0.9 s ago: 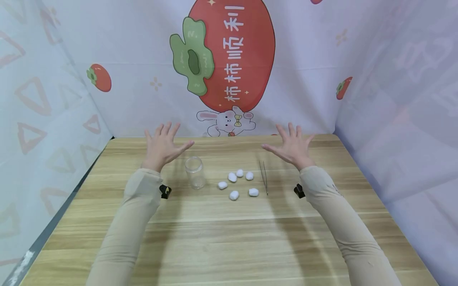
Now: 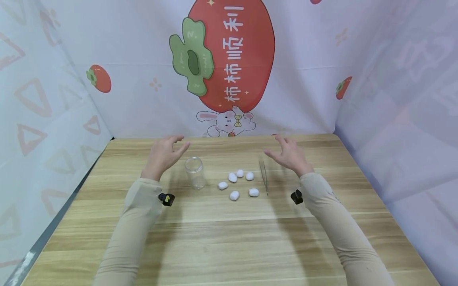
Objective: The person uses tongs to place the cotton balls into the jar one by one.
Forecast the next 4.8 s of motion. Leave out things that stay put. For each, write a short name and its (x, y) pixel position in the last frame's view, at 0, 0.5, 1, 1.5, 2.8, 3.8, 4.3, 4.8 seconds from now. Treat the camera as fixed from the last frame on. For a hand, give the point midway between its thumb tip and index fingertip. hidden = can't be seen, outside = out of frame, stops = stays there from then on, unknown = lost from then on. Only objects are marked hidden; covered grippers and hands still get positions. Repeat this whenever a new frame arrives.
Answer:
left hand: (185, 140) (186, 144) (189, 148) (188, 150) (190, 161) (196, 169) stops
right hand: (271, 144) (270, 151) (268, 157) (267, 163) (270, 171) (267, 176) (264, 178) (264, 178)

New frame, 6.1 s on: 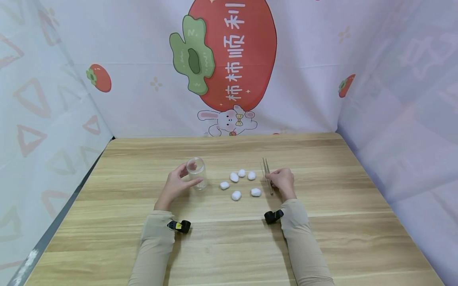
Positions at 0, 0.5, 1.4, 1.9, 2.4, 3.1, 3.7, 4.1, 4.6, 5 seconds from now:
metal tongs: (268, 176) (270, 174) (271, 175) (270, 175) (273, 174) (278, 179) (281, 187) (281, 192) (282, 193) (278, 194)
right hand: (268, 177) (270, 175) (270, 178) (271, 180) (274, 178) (276, 181) (280, 190) (280, 195) (280, 197) (278, 198)

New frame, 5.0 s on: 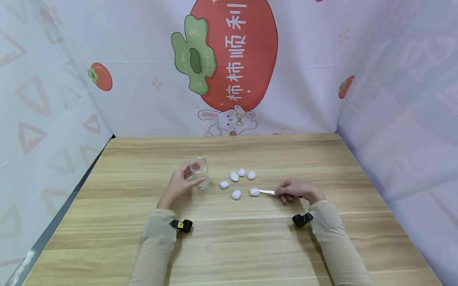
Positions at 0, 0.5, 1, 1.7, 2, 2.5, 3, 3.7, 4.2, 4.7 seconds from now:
metal tongs: (278, 193) (276, 194) (276, 193) (276, 187) (275, 185) (271, 181) (268, 179) (263, 178) (259, 175) (254, 171)
white cotton ball: (255, 191) (252, 192) (253, 192) (252, 184) (252, 180) (249, 175) (244, 172) (241, 168) (236, 167) (231, 163)
right hand: (278, 197) (275, 197) (276, 197) (276, 191) (275, 188) (271, 185) (267, 183) (263, 180) (258, 180) (254, 175)

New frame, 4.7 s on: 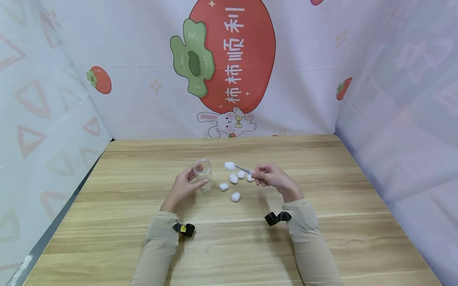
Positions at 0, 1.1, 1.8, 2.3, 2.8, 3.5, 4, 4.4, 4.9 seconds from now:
metal tongs: (253, 173) (239, 169) (231, 170) (227, 172) (226, 172) (226, 173) (230, 176) (234, 177) (243, 174)
white cotton ball: (230, 165) (215, 161) (208, 162) (204, 164) (203, 164) (207, 168) (209, 184) stops
right hand: (253, 177) (239, 173) (231, 174) (227, 175) (226, 176) (225, 177) (230, 181) (234, 181) (243, 179)

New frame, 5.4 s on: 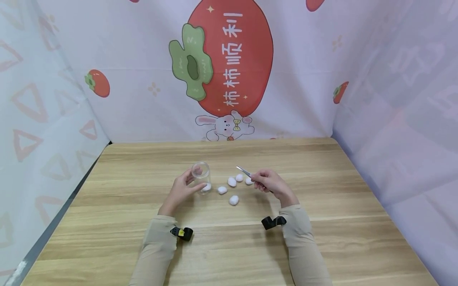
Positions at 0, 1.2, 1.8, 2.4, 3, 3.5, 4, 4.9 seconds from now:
metal tongs: (252, 176) (268, 184) (271, 187) (271, 188) (268, 189) stops
right hand: (251, 181) (266, 185) (269, 190) (270, 193) (267, 193) stops

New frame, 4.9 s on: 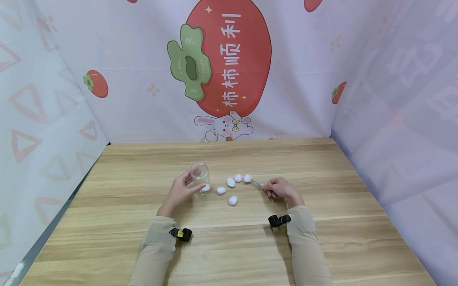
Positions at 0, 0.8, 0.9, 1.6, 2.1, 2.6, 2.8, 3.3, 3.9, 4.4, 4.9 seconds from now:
metal tongs: (265, 188) (264, 181) (264, 182) (259, 179) (254, 178) (250, 177) (249, 175) (244, 174) (235, 174) (232, 173) (228, 172)
white cotton ball: (247, 178) (246, 172) (245, 171) (239, 170) (234, 169) (229, 167) (227, 166) (223, 165) (213, 166) (210, 166) (206, 166)
right hand: (265, 190) (265, 186) (265, 186) (259, 184) (254, 182) (249, 180) (248, 179) (244, 178) (235, 178) (233, 177) (228, 176)

